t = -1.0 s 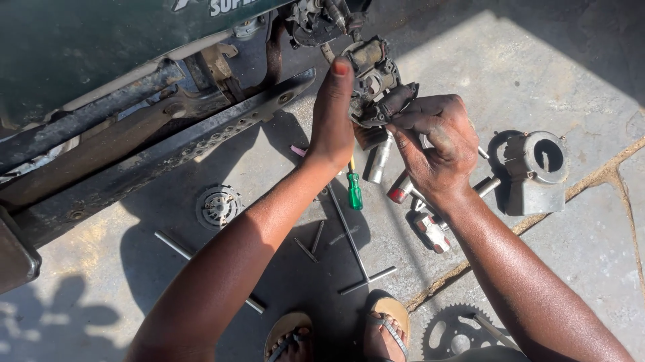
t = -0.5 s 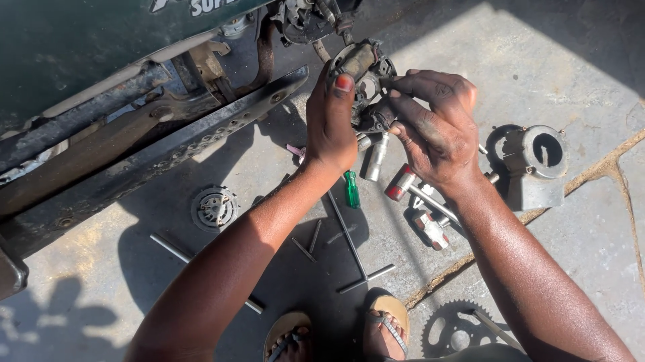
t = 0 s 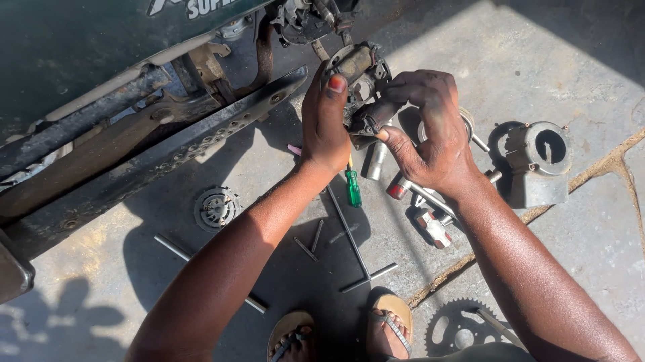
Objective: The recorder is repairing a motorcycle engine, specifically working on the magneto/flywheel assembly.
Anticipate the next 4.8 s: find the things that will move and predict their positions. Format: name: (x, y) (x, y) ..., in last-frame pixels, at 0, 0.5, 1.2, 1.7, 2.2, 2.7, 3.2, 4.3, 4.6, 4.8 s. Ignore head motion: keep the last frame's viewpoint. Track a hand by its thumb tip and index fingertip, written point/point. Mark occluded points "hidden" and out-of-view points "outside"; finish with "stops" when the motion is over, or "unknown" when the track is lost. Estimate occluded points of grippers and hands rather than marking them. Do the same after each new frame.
left hand: (335, 77)/(351, 76) (337, 92)/(353, 64) (320, 92)/(347, 67) (325, 89)/(348, 68) (331, 89)/(351, 68) (337, 99)/(351, 71) (314, 96)/(340, 66) (319, 88)/(343, 69) (314, 68)/(346, 64) (317, 69)/(346, 68)
right hand: (374, 134)/(394, 91) (407, 117)/(406, 70) (385, 133)/(397, 78) (382, 134)/(400, 83) (383, 129)/(395, 84) (411, 104)/(395, 76) (404, 110)/(392, 82) (369, 133)/(391, 88) (396, 110)/(391, 80) (407, 93)/(409, 60)

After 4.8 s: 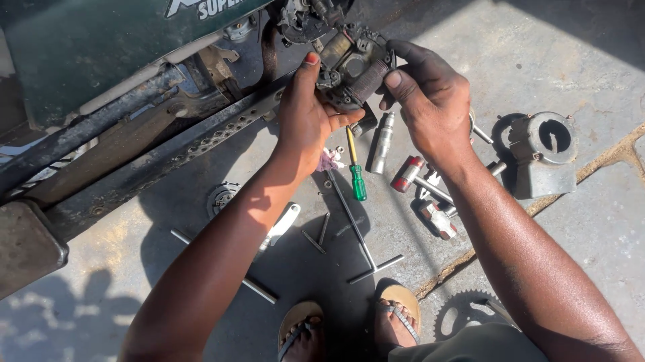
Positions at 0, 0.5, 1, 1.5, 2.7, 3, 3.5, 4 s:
round magneto stator plate with coils: (353, 68) (330, 71) (314, 62) (308, 73) (355, 79) (356, 81) (357, 83) (357, 77)
left hand: (304, 60)/(335, 58) (306, 57)/(337, 69) (301, 71)/(336, 72) (305, 81)/(339, 79) (334, 69)/(333, 83) (350, 97)/(338, 87) stops
right hand: (391, 76)/(393, 45) (382, 101)/(396, 47) (369, 123)/(357, 89) (368, 123)/(390, 80) (370, 116)/(373, 105) (372, 112)/(371, 114) (371, 116)/(375, 107) (377, 109)/(374, 102)

